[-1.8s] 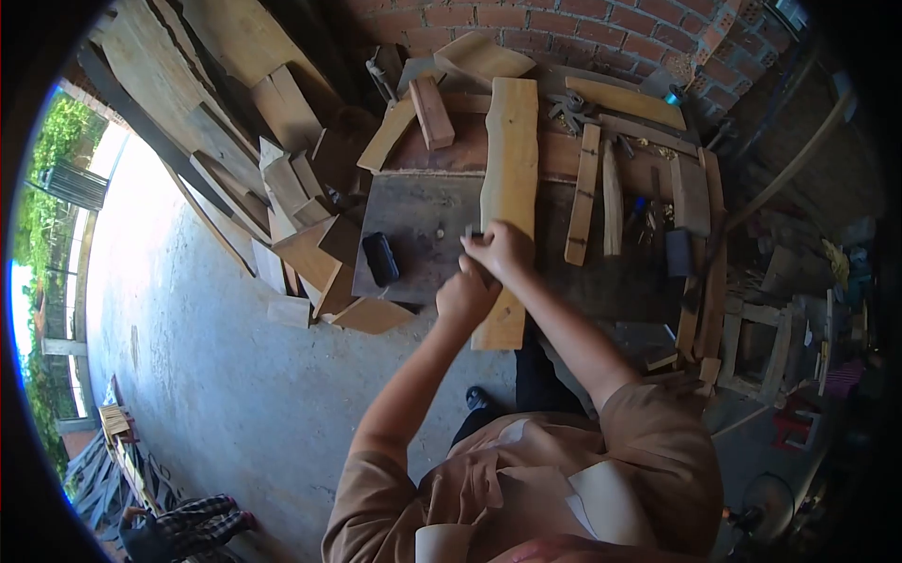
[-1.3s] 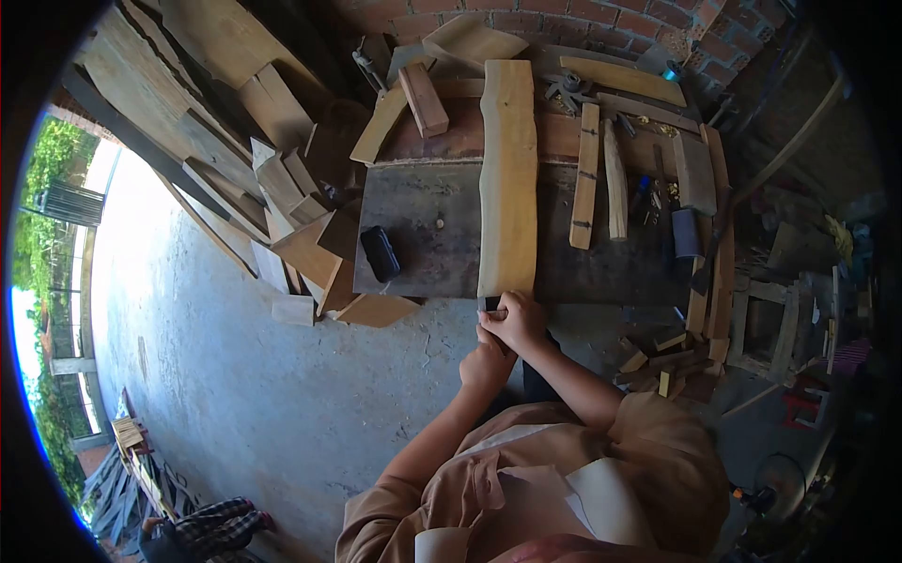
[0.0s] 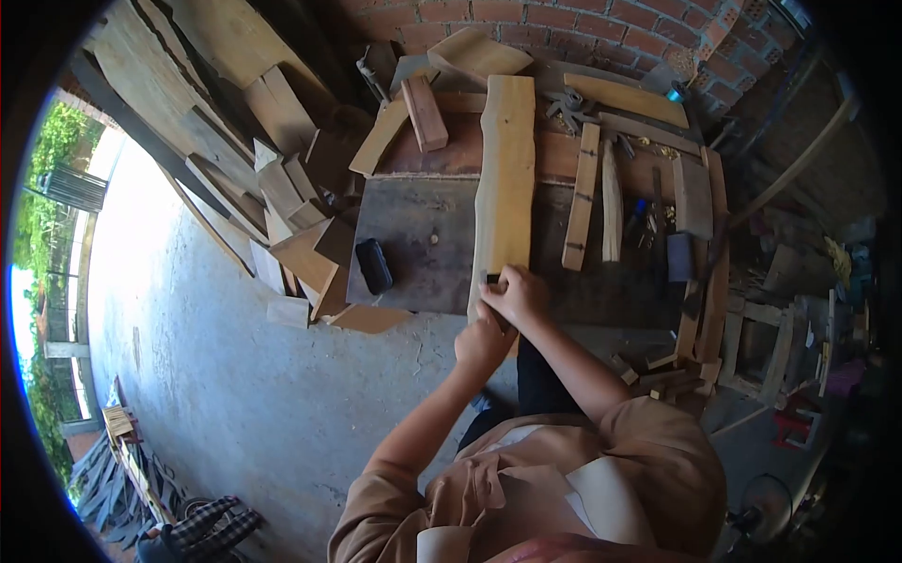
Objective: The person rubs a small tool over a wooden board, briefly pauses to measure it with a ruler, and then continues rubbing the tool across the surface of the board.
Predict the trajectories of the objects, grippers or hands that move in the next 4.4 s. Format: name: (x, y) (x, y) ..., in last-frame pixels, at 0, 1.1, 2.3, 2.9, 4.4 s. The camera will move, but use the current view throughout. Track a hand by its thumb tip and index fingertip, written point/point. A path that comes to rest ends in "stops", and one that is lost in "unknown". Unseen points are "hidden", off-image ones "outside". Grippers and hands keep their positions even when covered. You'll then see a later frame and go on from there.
small dark wooden hand plane: (495, 297) (514, 55) (510, 294) (527, 34) (506, 136)
left hand: (518, 322)/(480, 307) (527, 65)/(500, 55) (531, 323)/(489, 291) (538, 43)/(509, 32) (517, 158)/(487, 133)
right hand: (484, 285)/(506, 284) (505, 44)/(521, 46) (502, 285)/(524, 286) (518, 19)/(532, 20) (498, 126)/(517, 128)

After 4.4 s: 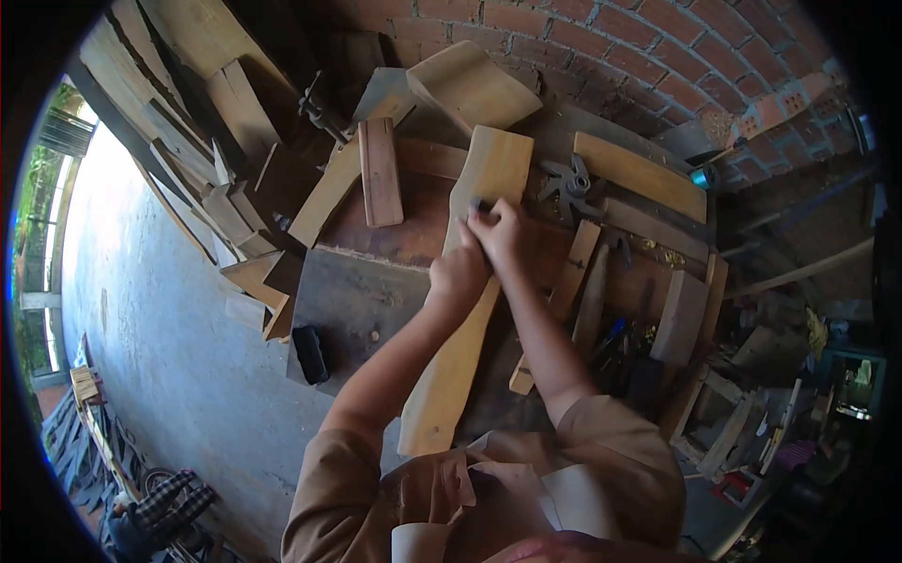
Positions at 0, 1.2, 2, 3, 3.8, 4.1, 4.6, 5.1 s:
small dark wooden hand plane: (478, 228) (402, 465) (477, 155) (406, 453) (488, 175) (519, 78) (442, 382) (430, 428)
left hand: (485, 260)/(454, 220) (416, 483)/(383, 460) (495, 182)/(458, 163) (422, 470)/(386, 445) (499, 200)/(468, 176) (531, 99)/(498, 82) (456, 409)/(417, 374) (445, 449)/(409, 421)
right hand: (470, 213)/(494, 219) (389, 461)/(410, 463) (468, 142)/(488, 142) (389, 454)/(413, 448) (479, 160)/(500, 162) (511, 55)/(536, 58) (430, 375)/(453, 377) (420, 425)/(441, 424)

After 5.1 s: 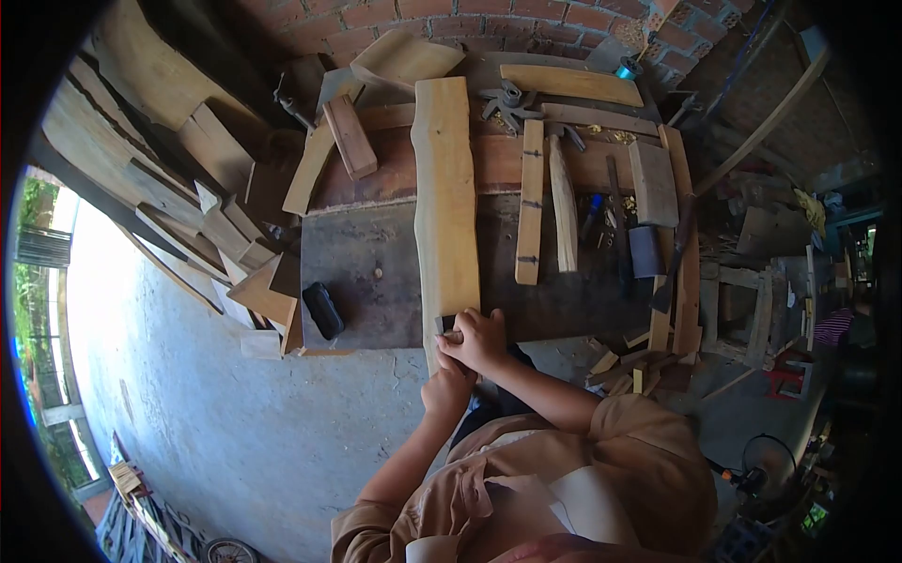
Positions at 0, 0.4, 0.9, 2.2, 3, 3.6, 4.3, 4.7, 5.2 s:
small dark wooden hand plane: (452, 342) (443, 135) (450, 40) (452, 147) (442, 216) (446, 323) (430, 37) (427, 232) (434, 344)
left hand: (476, 365)/(431, 344) (462, 155)/(429, 147) (473, 58)/(434, 51) (477, 175)/(435, 157) (468, 248)/(420, 221) (471, 349)/(425, 326) (447, 45)/(415, 44) (451, 265)/(406, 238) (460, 368)/(417, 348)
right hand: (441, 338)/(461, 330) (433, 126)/(450, 119) (436, 30)/(461, 28) (444, 138)/(464, 135) (431, 205)/(454, 200) (435, 317)/(457, 313) (417, 23)/(436, 19) (412, 219)/(437, 214) (422, 341)/(444, 335)

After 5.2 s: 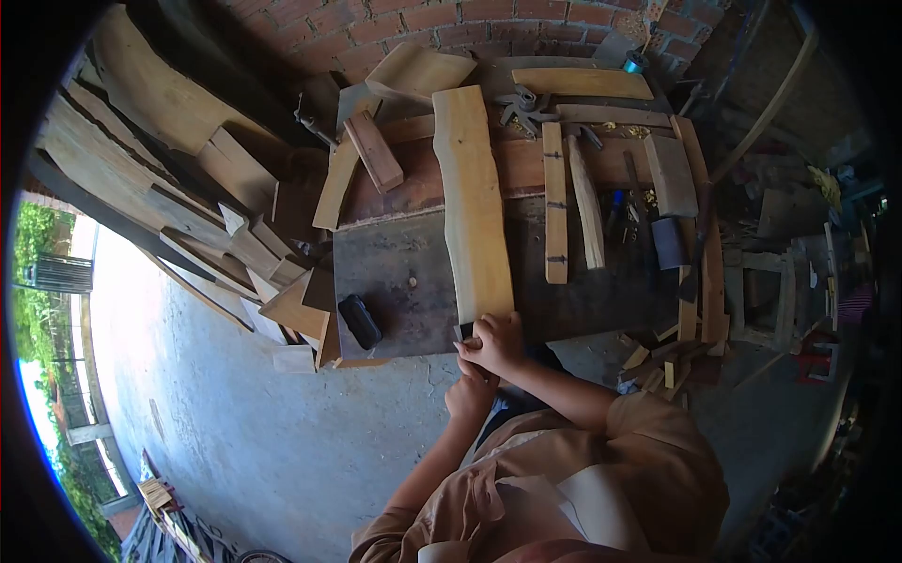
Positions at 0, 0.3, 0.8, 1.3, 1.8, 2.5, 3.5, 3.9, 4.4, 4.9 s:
small dark wooden hand plane: (471, 348) (454, 208) (420, 52) (451, 338) (455, 310) (426, 64) (472, 332) (454, 146) (451, 97) (488, 365)
left hand: (497, 369)/(454, 352) (479, 232)/(438, 218) (439, 62)/(406, 64) (479, 360)/(437, 346) (485, 334)/(438, 313) (448, 73)/(415, 77) (500, 360)/(454, 338) (478, 167)/(443, 158) (477, 121)/(439, 110) (515, 390)/(471, 370)
right hand: (460, 345)/(481, 338) (442, 202)/(460, 193) (406, 42)/(425, 34) (438, 333)/(461, 325) (445, 305)/(465, 297) (413, 54)/(432, 51) (461, 329)/(482, 322) (445, 141)/(461, 135) (440, 86)/(460, 84) (479, 362)/(499, 357)

